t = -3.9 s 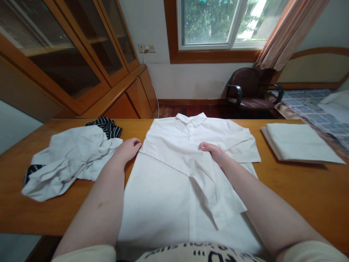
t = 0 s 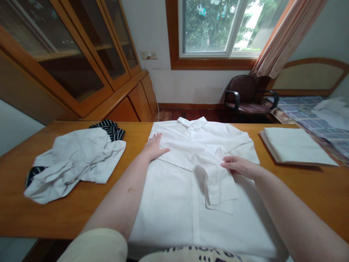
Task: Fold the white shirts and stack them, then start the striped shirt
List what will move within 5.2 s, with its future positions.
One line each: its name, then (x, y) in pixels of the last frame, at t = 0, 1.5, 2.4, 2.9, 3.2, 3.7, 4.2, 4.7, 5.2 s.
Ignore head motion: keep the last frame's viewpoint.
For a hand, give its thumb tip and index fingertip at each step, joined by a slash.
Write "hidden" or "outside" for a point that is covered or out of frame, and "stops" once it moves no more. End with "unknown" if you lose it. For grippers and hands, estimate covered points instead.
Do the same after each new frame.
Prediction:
right hand: (221, 165)/(227, 168) (219, 179)/(216, 165) (231, 148)/(221, 140) (248, 131)/(246, 129) (250, 126)/(246, 123) (229, 138)/(226, 136) (249, 135)/(245, 134) (239, 137)/(239, 132) (239, 134)/(240, 129)

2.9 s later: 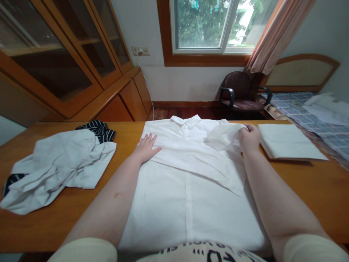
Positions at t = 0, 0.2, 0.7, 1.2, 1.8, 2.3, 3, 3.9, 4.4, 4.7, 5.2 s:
left hand: (162, 147)/(156, 136) (161, 147)/(156, 136) (161, 148)/(158, 134) (188, 186)/(193, 181) (178, 167)/(182, 167) (154, 145)/(154, 143) (154, 151)/(153, 153) (150, 149)/(150, 151) (154, 151)/(152, 154) (153, 151)/(151, 155) (149, 150)/(147, 155)
right hand: (242, 128)/(240, 126) (243, 124)/(240, 120) (223, 136)/(220, 134) (243, 133)/(239, 131) (233, 134)/(233, 129) (233, 132)/(233, 126) (231, 132)/(228, 130) (226, 119)/(229, 120) unknown

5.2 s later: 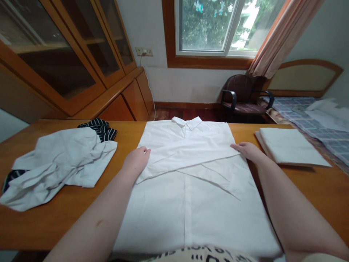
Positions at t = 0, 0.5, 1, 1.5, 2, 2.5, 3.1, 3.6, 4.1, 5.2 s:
left hand: (149, 150)/(148, 155) (147, 151)/(144, 157) (151, 154)/(148, 155) (164, 175)/(165, 177) (161, 156)/(159, 155) (159, 155)/(156, 161) (159, 157)/(155, 160) (159, 156)/(155, 160) (160, 155)/(156, 160) (157, 155)/(156, 159)
right hand: (231, 146)/(237, 152) (239, 140)/(237, 146) (232, 144)/(234, 148) (232, 141)/(233, 147) (231, 141)/(234, 146) (233, 141)/(235, 146) (235, 141)/(238, 147) (235, 143)/(238, 147) unknown

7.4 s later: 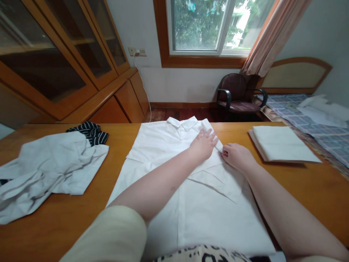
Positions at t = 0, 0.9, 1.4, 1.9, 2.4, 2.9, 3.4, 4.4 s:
left hand: (211, 149)/(215, 142) (207, 143)/(204, 132) (177, 172)/(179, 157) (171, 174)/(175, 159) (171, 175)/(175, 159) (170, 175)/(174, 159) (170, 181)/(171, 184) (164, 179)/(168, 180)
right hand: (223, 153)/(225, 155) (222, 148)/(228, 150) (227, 147)/(228, 151) (222, 150)/(221, 141) (234, 145)/(236, 150) (231, 143)/(232, 150) (228, 148)/(230, 152) (231, 140)/(233, 151)

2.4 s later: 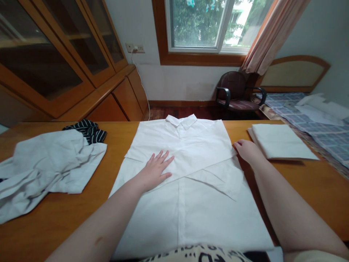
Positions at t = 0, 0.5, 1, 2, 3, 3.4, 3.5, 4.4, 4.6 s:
left hand: (170, 173)/(174, 157) (170, 173)/(174, 158) (169, 179)/(171, 183) (164, 177)/(167, 179) (165, 179)/(170, 178) (170, 173)/(170, 171) (172, 173)/(175, 160) (157, 179)/(159, 160) unknown
right hand: (234, 143)/(235, 148) (230, 141)/(231, 148) (228, 146)/(229, 150) (230, 138)/(232, 149) (228, 145)/(235, 152) (226, 144)/(228, 138) (215, 150)/(214, 139) (174, 168)/(171, 150) (191, 144)/(193, 133)

